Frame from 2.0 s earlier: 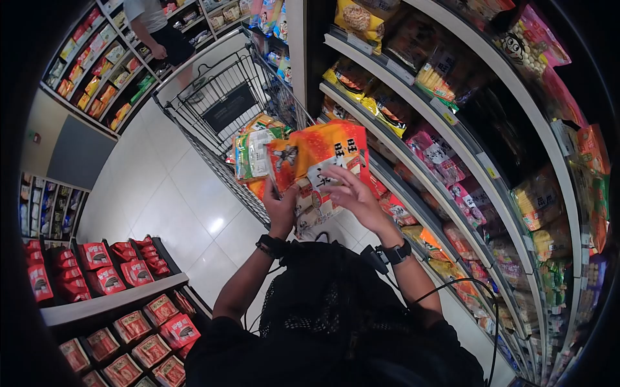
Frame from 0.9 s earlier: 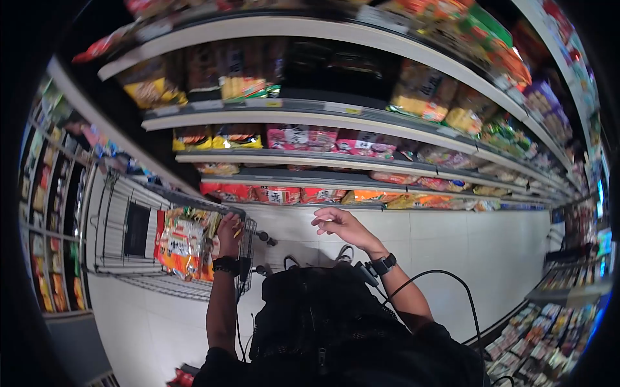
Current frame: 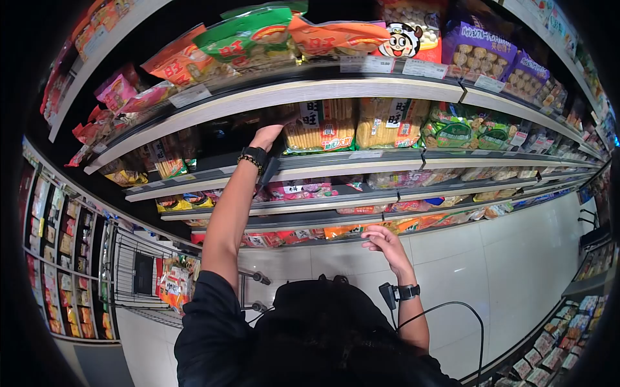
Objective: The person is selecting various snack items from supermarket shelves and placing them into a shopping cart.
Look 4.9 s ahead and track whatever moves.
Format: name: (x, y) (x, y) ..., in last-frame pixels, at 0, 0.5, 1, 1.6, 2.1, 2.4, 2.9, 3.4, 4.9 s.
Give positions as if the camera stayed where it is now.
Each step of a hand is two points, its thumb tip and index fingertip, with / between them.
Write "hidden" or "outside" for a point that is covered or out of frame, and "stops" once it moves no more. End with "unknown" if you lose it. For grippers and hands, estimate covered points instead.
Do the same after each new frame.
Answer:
orange and green senbei cracker bag: (320, 124) (296, 131) (244, 193) (209, 245) (185, 257) (186, 242) (167, 253) (181, 260) (186, 257)
left hand: (298, 113)/(297, 110) (290, 143)/(281, 129) (220, 197)/(209, 181) (190, 262)/(192, 253) (167, 271)/(170, 263) (180, 273)/(164, 259) (166, 270)/(169, 260) (170, 284)/(175, 269) (174, 280)/(178, 268)
right hand: (374, 235)/(369, 228) (357, 222)/(351, 217) (319, 190)/(303, 185) (225, 259)/(223, 242) (196, 272)/(196, 255) (193, 265)/(194, 246) (185, 279)/(171, 262) (185, 266)/(189, 244) unknown

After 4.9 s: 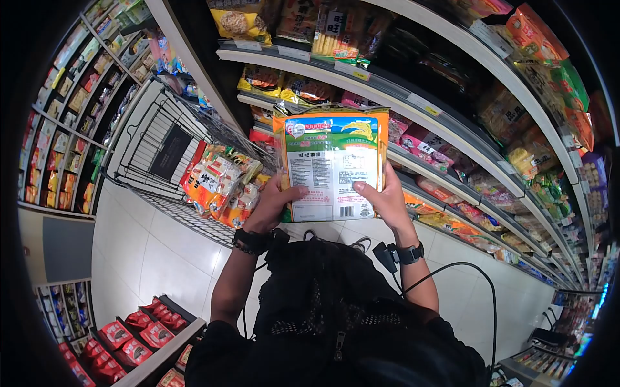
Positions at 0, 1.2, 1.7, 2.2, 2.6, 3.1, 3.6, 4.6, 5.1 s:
orange and green senbei cracker bag: (331, 165) (343, 151) (299, 171) (321, 182) (329, 189) (224, 182) (440, 269) stops
wire shopping cart: (192, 166) (192, 166) (192, 166) (192, 166) (192, 166) (192, 166) (192, 166) (247, 198) (270, 211)
left hand: (305, 189)/(306, 174) (304, 189)/(282, 157) (288, 190)/(285, 168) (293, 205)/(295, 181) (306, 215)/(304, 205) (222, 203)/(221, 197) (272, 218)/(266, 218) (331, 253)/(308, 242) (355, 255)/(348, 249)

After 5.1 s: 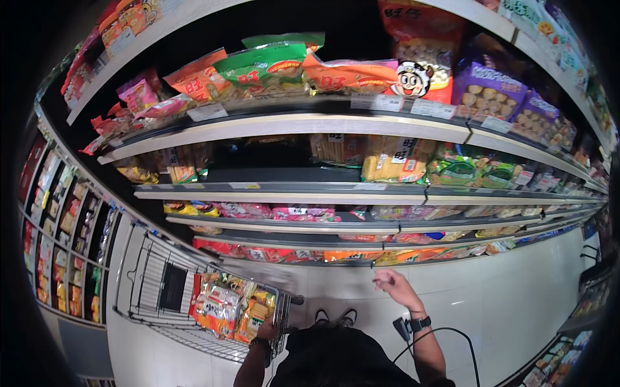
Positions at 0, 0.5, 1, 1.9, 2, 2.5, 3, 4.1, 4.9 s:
red and yellow mini bun snack pouch: (423, 53) (423, 53) (423, 53) (419, 56) (420, 55) (425, 54) (435, 39) (368, 232) (390, 225)
right hand: (380, 281)/(376, 272) (399, 140)/(402, 108) (435, 55)/(445, 31) (439, 35)/(442, 37) (441, 33)/(444, 32) (455, 23)/(457, 19) outside/(472, 3) (456, 209)/(459, 188) (410, 271)/(417, 242)

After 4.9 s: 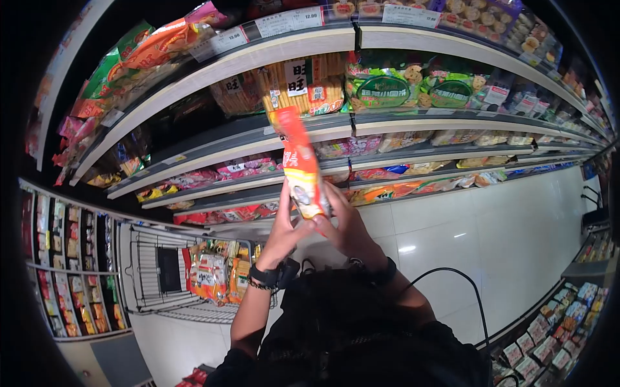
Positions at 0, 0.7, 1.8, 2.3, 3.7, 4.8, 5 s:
red and yellow mini bun snack pouch: (302, 166) (295, 179) (275, 188) (258, 199) (196, 287) stops
left hand: (312, 220)/(292, 177) (293, 215)/(283, 194) (237, 238)/(229, 214) (207, 254)/(207, 234) (235, 281)/(227, 270) (300, 234)/(302, 222) (325, 93)/(327, 63)
right hand: (314, 222)/(322, 185) (309, 216)/(313, 180) (253, 245)/(245, 208) (226, 260)/(219, 229) (251, 269)/(247, 257) (387, 232)/(380, 222) (394, 226)/(388, 216)

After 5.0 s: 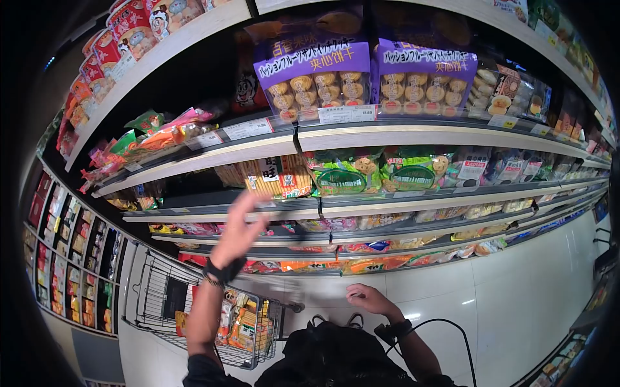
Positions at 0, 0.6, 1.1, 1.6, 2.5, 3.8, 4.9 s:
purple passion fruit biscuit bag: (314, 74) (313, 72) (315, 86) (312, 209) (323, 248) (318, 268) (324, 265)
left hand: (263, 195)/(265, 171) (294, 90)/(287, 80) (276, 111)/(258, 74) (282, 256)/(230, 182) (314, 285)/(302, 257) (310, 286)/(312, 268) (307, 292)/(305, 267)
right hand: (349, 300)/(346, 291) (374, 304)/(373, 296) (365, 305)/(363, 297) (363, 276)/(388, 219) (354, 281)/(353, 262) (336, 301)/(344, 279) (353, 297)/(364, 261)

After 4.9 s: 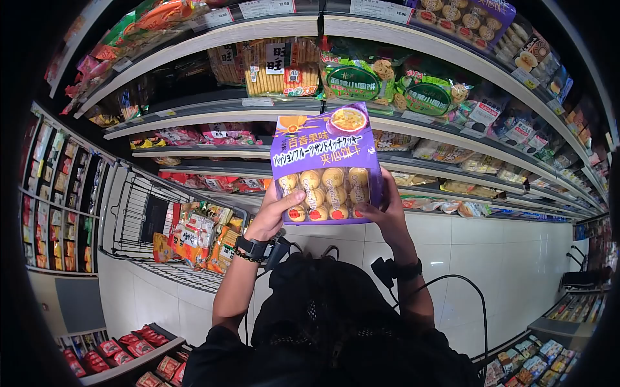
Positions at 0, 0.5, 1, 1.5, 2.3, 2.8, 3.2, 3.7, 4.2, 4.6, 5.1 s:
purple passion fruit biscuit bag: (325, 166) (321, 180) (316, 210) (315, 174) (317, 182) (266, 188) (201, 230) (169, 218) stops
wire shopping cart: (179, 228) (179, 228) (179, 228) (179, 228) (179, 228) (179, 228) (179, 228) (179, 228) (184, 229) (192, 228) (208, 230)
left hand: (304, 193)/(302, 167) (279, 187)/(301, 176) (282, 197)/(303, 193) (279, 189)/(287, 175) (263, 233)/(259, 177) (221, 230)/(213, 210) (181, 251)/(173, 245) (181, 236)/(176, 235) (252, 257)/(247, 243) (264, 245)/(262, 243) (286, 255)/(265, 248)
right hand: (356, 206)/(372, 167) (369, 202)/(373, 163) (329, 241)/(328, 184) (344, 202)/(346, 176) (352, 182)/(329, 176) (254, 193)/(259, 172) (230, 221)/(224, 210) (265, 217)/(262, 208) (286, 219)/(288, 208) (383, 228)/(379, 218) (469, 177)/(467, 171)

